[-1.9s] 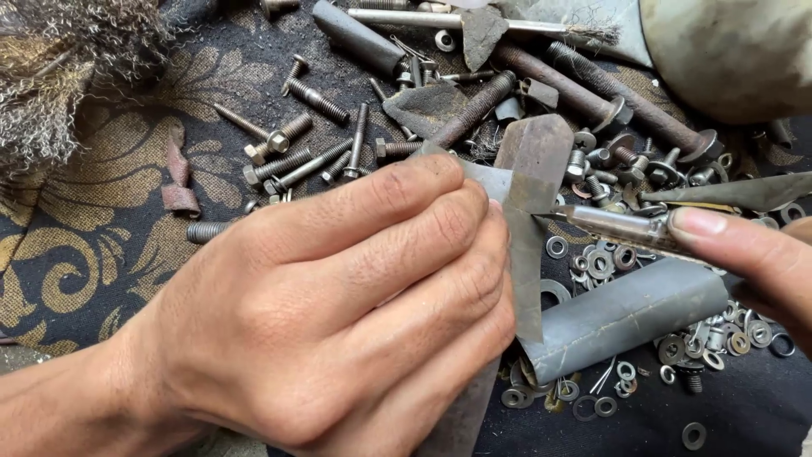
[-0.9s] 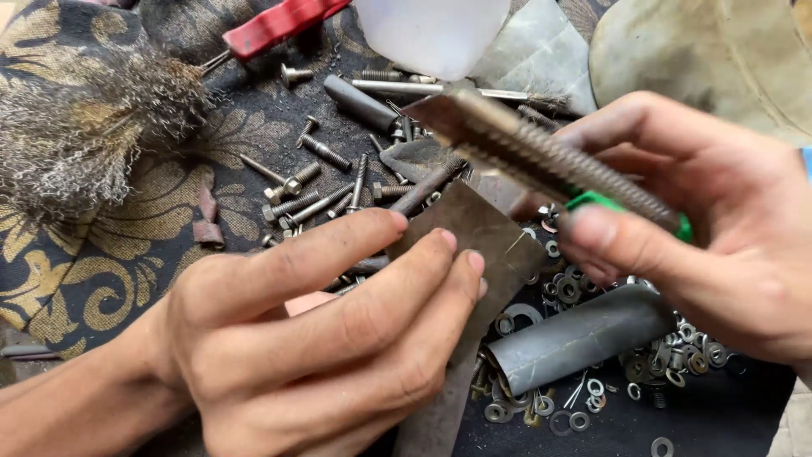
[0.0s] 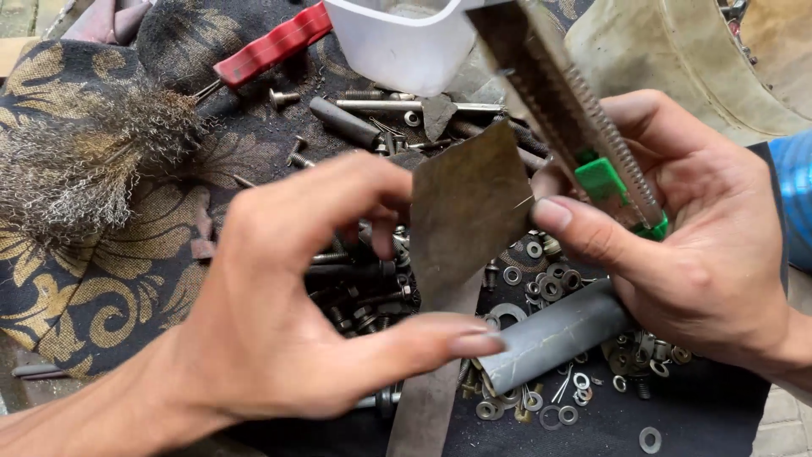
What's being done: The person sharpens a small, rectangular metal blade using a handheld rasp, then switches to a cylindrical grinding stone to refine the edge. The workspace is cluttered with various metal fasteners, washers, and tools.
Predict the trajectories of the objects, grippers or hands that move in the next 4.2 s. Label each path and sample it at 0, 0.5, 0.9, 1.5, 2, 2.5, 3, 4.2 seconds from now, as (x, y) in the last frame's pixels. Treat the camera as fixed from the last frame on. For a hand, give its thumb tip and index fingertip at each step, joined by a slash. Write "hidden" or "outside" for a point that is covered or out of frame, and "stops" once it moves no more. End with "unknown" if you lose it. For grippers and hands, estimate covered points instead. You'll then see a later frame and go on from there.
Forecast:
utility knife with green slider: (568, 121) (518, 162) (521, 158) (594, 85) (600, 141) (588, 191) (550, 111) (546, 199)
flat sandpaper sheet, gray with brown back: (467, 206) (451, 230) (448, 219) (406, 157) (381, 147) (387, 180) (359, 112) (324, 133)
left hand: (486, 345)/(423, 231) (459, 258)/(470, 221) (458, 258)/(458, 224) (439, 189)/(451, 156) (422, 177)/(417, 133) (470, 248)/(472, 214) (419, 175)/(438, 140) (395, 219)/(431, 184)
right hand: (542, 211)/(570, 141) (513, 244)/(516, 171) (514, 244)/(519, 167) (638, 135)/(603, 110) (612, 180)/(600, 147) (584, 228)/(573, 177) (540, 156)/(558, 101) (543, 213)/(539, 151)

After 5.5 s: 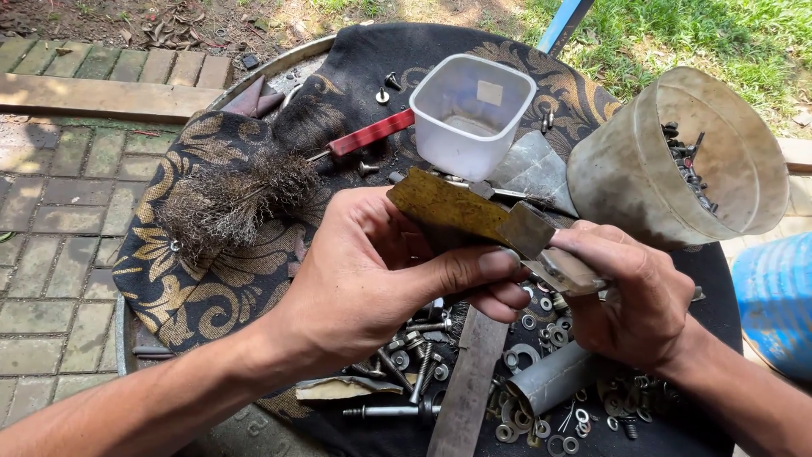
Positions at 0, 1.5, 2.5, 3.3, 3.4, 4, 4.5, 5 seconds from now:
flat sandpaper sheet, gray with brown back: (459, 218) (469, 232) (467, 241) (464, 229) (462, 228) (473, 236) (481, 253) (480, 253)
left hand: (505, 271)/(521, 244) (513, 282)/(525, 277) (509, 294)/(529, 281) (504, 271)/(517, 269) (507, 271)/(520, 269) (510, 285)/(521, 278) (516, 299)/(525, 298) (512, 300)/(524, 300)
right hand: (575, 278)/(570, 238) (573, 278)/(567, 239) (575, 299)/(575, 238) (576, 290)/(576, 229) (577, 304)/(575, 229) (581, 280)/(577, 230) (579, 275)/(570, 229) (587, 285)/(564, 233)

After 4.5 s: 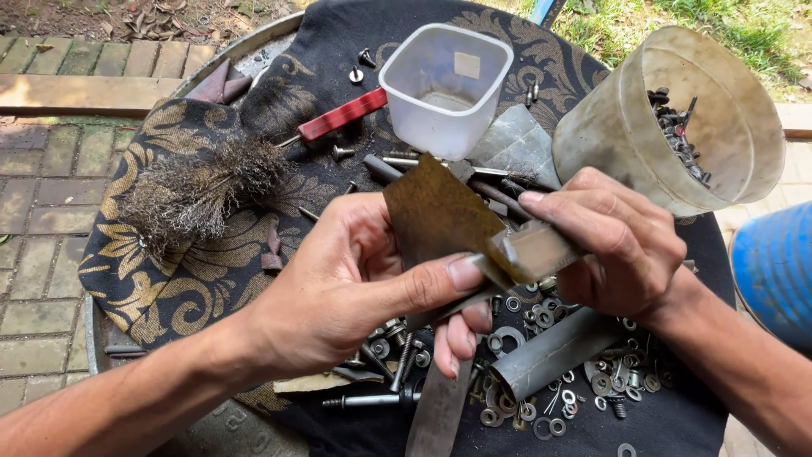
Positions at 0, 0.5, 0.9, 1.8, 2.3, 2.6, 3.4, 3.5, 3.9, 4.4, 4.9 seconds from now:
utility knife with green slider: (543, 250) (538, 252) (537, 249) (538, 244) (538, 251) (535, 259) (535, 252) (535, 258) (537, 259) (561, 244) (519, 262)
flat sandpaper sheet, gray with brown back: (441, 228) (434, 231) (430, 229) (429, 226) (433, 230) (437, 237) (434, 232) (435, 236) (437, 239) (418, 211) (394, 201)
small sandpaper piece: hidden hidden hidden hidden hidden (489, 280) (496, 269) (493, 275) (481, 282) (520, 271) (463, 295)
left hand: (475, 276)/(491, 275) (471, 277)/(491, 277) (473, 276)/(492, 272) (472, 269)/(493, 269) (474, 279)/(498, 279) (479, 283)/(497, 294) (481, 279)/(495, 286) (478, 282)/(497, 282) (479, 288)/(497, 290) (465, 256)/(471, 259) (417, 252)/(402, 177)
right hand: (554, 249)/(544, 201) (561, 259)/(538, 206) (563, 255)/(535, 207) (562, 252)/(539, 201) (560, 255)/(539, 205) (557, 269)/(528, 208) (561, 261)/(531, 204) (557, 259)/(528, 208) (558, 260)/(527, 210) (562, 235)/(552, 197) (542, 220)/(519, 206)

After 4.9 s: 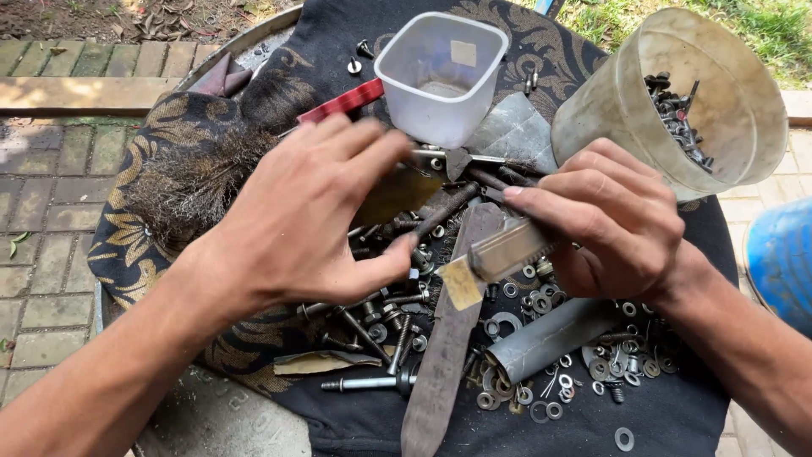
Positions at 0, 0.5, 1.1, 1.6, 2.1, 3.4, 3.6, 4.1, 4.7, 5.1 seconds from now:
utility knife with green slider: (514, 249) (519, 203) (534, 225) (532, 303) stops
flat sandpaper sheet, gray with brown back: (396, 193) (409, 173) stops
small sandpaper piece: (461, 283) (457, 207) (467, 205) (529, 209) (540, 175) (545, 148) (566, 147) (567, 215) (568, 290) (543, 192)
small silver hex bolt: hidden hidden hidden hidden hidden (474, 258) (518, 247) (521, 230) (548, 269) (479, 247)
left hand: (415, 241)/(400, 167) (436, 196)/(443, 191) (458, 213)/(461, 220) (473, 243)/(451, 244) (449, 221)/(400, 240) (451, 265)/(445, 251) (485, 254)/(506, 241) (510, 235)/(505, 227) (539, 279)/(548, 305) (474, 255)/(477, 243)
right hand: (539, 208)/(516, 194) (521, 207)/(509, 171) (518, 219)/(526, 167) (526, 200)/(544, 206) (552, 163)/(567, 165) (550, 144)/(564, 152) (578, 157)/(619, 145) (534, 249)/(528, 200) (595, 328)/(578, 267) (542, 201)/(569, 159)

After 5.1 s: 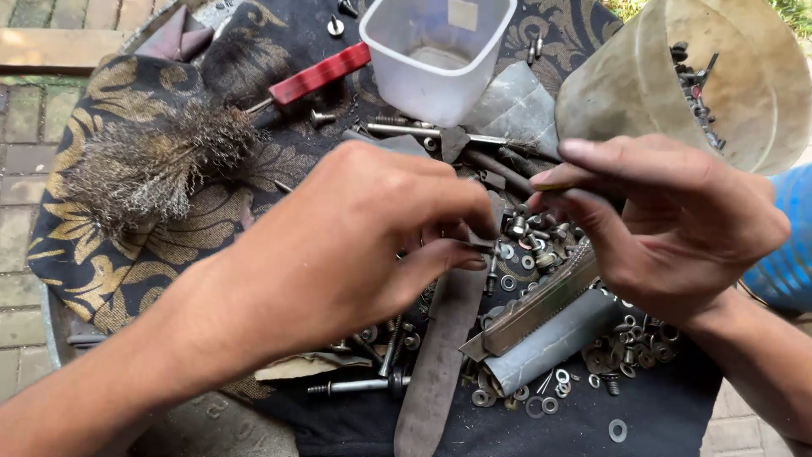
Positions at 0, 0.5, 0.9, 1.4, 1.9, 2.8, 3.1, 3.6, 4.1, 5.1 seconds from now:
small sandpaper piece: (553, 184) (515, 226) (487, 240) (480, 265) (484, 252) (479, 271) (485, 256) (486, 266) hidden hidden
small silver hex bolt: (482, 249) (470, 258) (472, 260) (473, 261) (473, 263) (474, 264) (478, 274) (478, 268) hidden hidden
gray rolled sandpaper tube: (554, 340) (554, 340) (554, 340) (534, 363) (526, 362) (532, 372) (537, 364) (558, 383) (582, 385) (586, 381)
left hand: (476, 256)/(480, 245) (447, 257)/(456, 260) (450, 249)/(467, 261) (444, 253)/(450, 267) (444, 254)/(437, 269) (441, 258)/(432, 269) (446, 262)/(436, 273) (460, 262)/(439, 269) (466, 270)/(444, 274) (466, 260)/(447, 265)
right hand: (551, 193)/(585, 147) (527, 213)/(531, 216) (516, 253)/(490, 242) (521, 300)/(487, 270) (512, 280)/(491, 259) (510, 298)/(482, 277) (519, 277)/(491, 259) (504, 280)/(489, 279) (506, 285)/(487, 280) (501, 279)/(490, 284)

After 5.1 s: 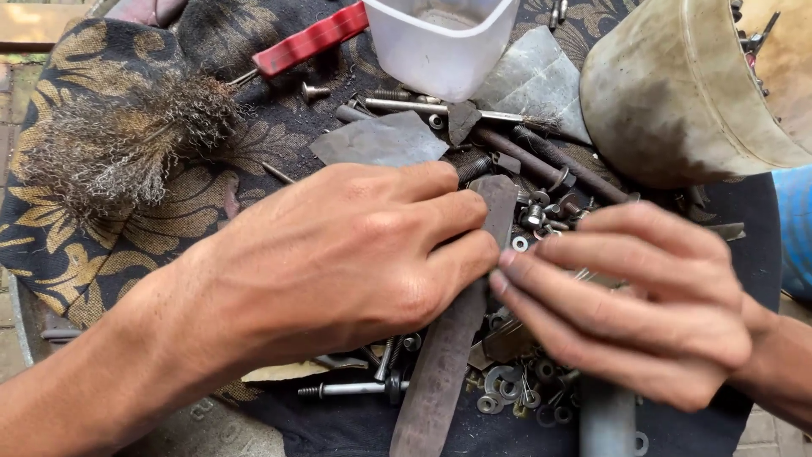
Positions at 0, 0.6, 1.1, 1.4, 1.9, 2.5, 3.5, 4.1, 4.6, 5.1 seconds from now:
small sandpaper piece: hidden (505, 243) hidden hidden hidden hidden (598, 226) (582, 261) (589, 275) (582, 269)
small silver hex bolt: hidden hidden hidden hidden hidden (493, 255) (560, 238) (564, 263) (571, 278) (573, 282)
left hand: (469, 256)/(447, 262) (469, 236)/(443, 252) (484, 242)/(439, 258) (472, 242)/(443, 257) (472, 238)/(438, 260) (466, 243)/(442, 258) (538, 243)/(546, 233) (553, 268)/(547, 257) (552, 280)/(551, 265) (551, 288)/(551, 267)
right hand: (509, 279)/(496, 285) (538, 259)/(503, 257) (512, 281)/(497, 279) (521, 286)/(497, 275) (534, 265)/(496, 258) (525, 285)/(496, 281) (627, 268)/(600, 239) (643, 337)/(580, 268) (651, 368)/(576, 319) (636, 344)/(589, 285)

